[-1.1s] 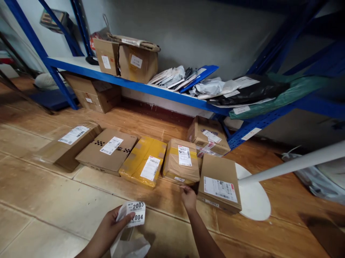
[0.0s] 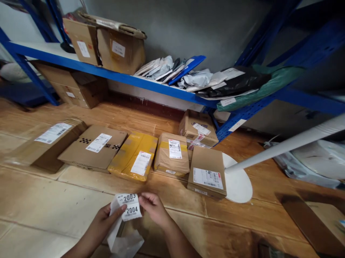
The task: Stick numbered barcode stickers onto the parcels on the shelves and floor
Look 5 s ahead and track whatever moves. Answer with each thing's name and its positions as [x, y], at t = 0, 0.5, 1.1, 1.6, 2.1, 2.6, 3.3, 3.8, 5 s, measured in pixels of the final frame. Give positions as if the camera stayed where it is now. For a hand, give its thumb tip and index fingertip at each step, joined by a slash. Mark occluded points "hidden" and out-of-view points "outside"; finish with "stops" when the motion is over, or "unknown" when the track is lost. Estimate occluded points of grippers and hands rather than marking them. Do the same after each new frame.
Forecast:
strip of numbered barcode stickers: [126, 216] [124, 237] [113, 238] [107, 221] [113, 206] [102, 218] [109, 218] [110, 217] hidden
barcode sticker numbered 2003: [128, 199] [125, 212] [120, 209] [117, 194] [122, 184] [130, 181] [127, 179] stops
barcode sticker numbered 2004: [131, 211] [127, 228] [115, 225] [111, 207] [118, 195] [107, 208] [112, 200] [112, 199] hidden
left hand: [127, 206]/[129, 210] [128, 214]/[127, 216] [117, 208]/[120, 206] [114, 193]/[110, 202] [118, 188]/[115, 193] [110, 196]/[108, 206] [110, 197]/[114, 194] [109, 197]/[112, 197] [95, 167]/[95, 168]
right hand: [143, 193]/[136, 202] [124, 211]/[128, 207] [117, 215]/[123, 208] [119, 194]/[123, 196] unknown

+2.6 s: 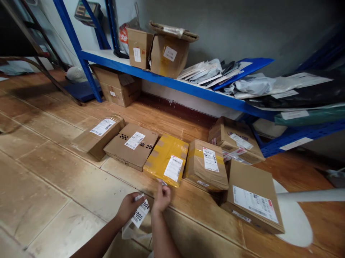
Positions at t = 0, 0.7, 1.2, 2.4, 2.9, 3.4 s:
strip of numbered barcode stickers: [139, 215] [149, 218] [149, 217] hidden hidden [151, 212]
barcode sticker numbered 2004: [144, 206] [152, 201] [152, 199] hidden [130, 162] [127, 160]
left hand: [147, 195]/[143, 203] [151, 197]/[150, 194] [149, 197]/[149, 197] [131, 163]/[131, 163] [127, 161]/[130, 154] [155, 195]/[153, 193]
right hand: [161, 180]/[160, 186] [149, 201]/[147, 201] [150, 200]/[148, 205] unknown

